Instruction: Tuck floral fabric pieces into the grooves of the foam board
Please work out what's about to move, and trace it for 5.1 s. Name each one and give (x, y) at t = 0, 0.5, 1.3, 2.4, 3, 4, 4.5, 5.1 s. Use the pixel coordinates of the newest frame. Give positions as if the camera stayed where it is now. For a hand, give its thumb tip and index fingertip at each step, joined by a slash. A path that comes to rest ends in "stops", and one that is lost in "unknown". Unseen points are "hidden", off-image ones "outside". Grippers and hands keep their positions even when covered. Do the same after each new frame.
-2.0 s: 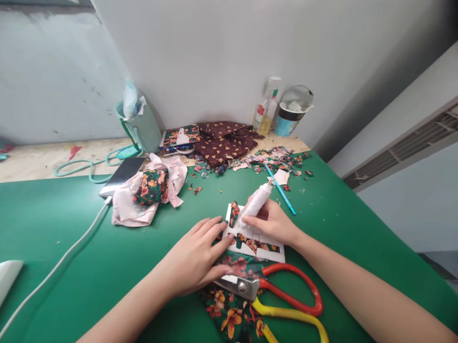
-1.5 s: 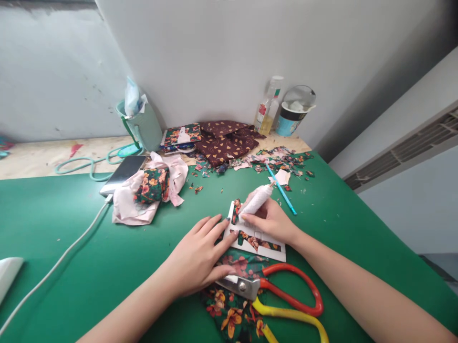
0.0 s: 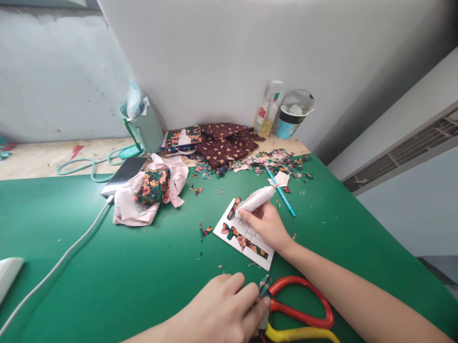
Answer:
scissors with red and yellow handles: (279, 318) (277, 316) (228, 301) (206, 285) stops
dark green floral fabric piece: (255, 325) (254, 322) (215, 309) (194, 285) (188, 264) stops
left hand: (265, 319)/(262, 303) (263, 310)/(260, 306) (219, 285)/(233, 295) (202, 269)/(202, 271) (240, 271)/(240, 241) (240, 276)/(239, 238) (240, 273)/(239, 237) (240, 272)/(239, 238)

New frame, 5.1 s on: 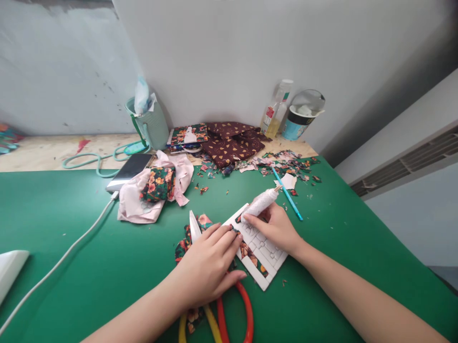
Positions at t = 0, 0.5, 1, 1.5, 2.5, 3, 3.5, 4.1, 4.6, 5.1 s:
left hand: (245, 275)/(245, 240) (239, 264)/(245, 240) (238, 260)/(245, 241) (238, 259)/(245, 239) (238, 260)/(246, 240) (236, 253)/(239, 234) (234, 239)/(239, 223) (234, 238)/(238, 225) stops

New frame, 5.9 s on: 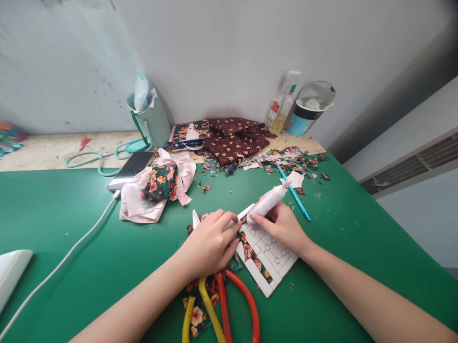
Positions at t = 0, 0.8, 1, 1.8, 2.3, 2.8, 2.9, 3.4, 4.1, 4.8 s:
white pen-shaped tucking tool: (268, 202) (266, 206) (266, 206) (268, 204) (266, 207) (271, 201) (272, 200) (274, 196) stops
white grooved foam board: (263, 248) (263, 248) (263, 248) (263, 248) (263, 248) (261, 249) (260, 249) (259, 242) (258, 240) (254, 238)
scissors with red and yellow handles: (213, 286) (213, 286) (213, 286) (213, 286) (213, 286) (213, 286) (213, 286) (213, 286) (211, 280) (189, 272)
dark green floral fabric piece: (200, 283) (200, 283) (200, 283) (200, 283) (200, 283) (200, 283) (200, 283) (200, 283) (200, 283) (191, 248)
left hand: (237, 239)/(243, 228) (235, 238)/(243, 228) (236, 237)/(243, 228) (235, 237)/(242, 229) (235, 237)/(242, 229) (236, 236)/(242, 227) (236, 235)/(242, 226) (238, 227)/(243, 218) (264, 295)/(261, 270) (241, 283)/(236, 280)
right hand: (251, 214)/(258, 209) (251, 218)/(253, 219) (251, 220)/(253, 220) (249, 217)/(257, 214) (250, 219)/(254, 219) (255, 212)/(262, 205) (256, 213)/(263, 205) (257, 206)/(265, 198) stops

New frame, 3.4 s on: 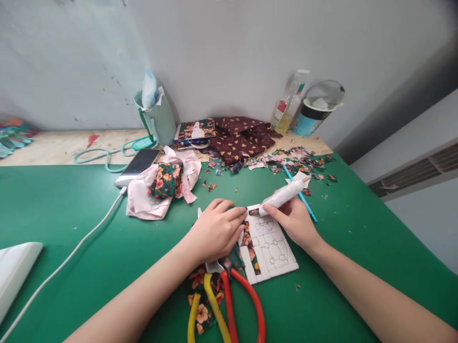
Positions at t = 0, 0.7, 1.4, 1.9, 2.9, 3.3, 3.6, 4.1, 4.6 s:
white pen-shaped tucking tool: (281, 196) (281, 196) (282, 196) (279, 202) stops
white grooved foam board: (265, 242) (264, 240) (260, 238) (265, 253) stops
scissors with red and yellow handles: (219, 284) (217, 279) (195, 270) stops
dark green floral fabric piece: (205, 278) (205, 278) (196, 246) stops
left hand: (244, 227)/(249, 218) (270, 296)/(267, 271) (247, 283)/(241, 280) (245, 245)/(248, 236) (242, 236)/(249, 231) (236, 242)/(245, 239) stops
right hand: (264, 205)/(272, 198) (265, 204)/(272, 199) (264, 205)/(271, 200) (262, 212)/(269, 205) (258, 216)/(264, 210) (257, 216)/(261, 212) (257, 217)/(259, 215) (258, 217)/(260, 213) (259, 216)/(262, 211)

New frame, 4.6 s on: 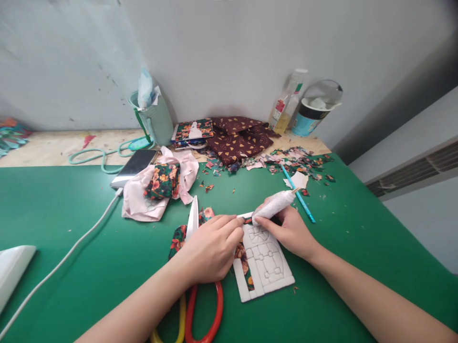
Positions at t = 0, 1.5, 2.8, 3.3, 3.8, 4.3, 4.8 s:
right hand: (256, 217)/(260, 212) (253, 219)/(260, 216) (257, 217)/(260, 212) (257, 215)/(262, 207) (257, 218)/(259, 214) (261, 211)/(268, 203) (259, 215)/(264, 206)

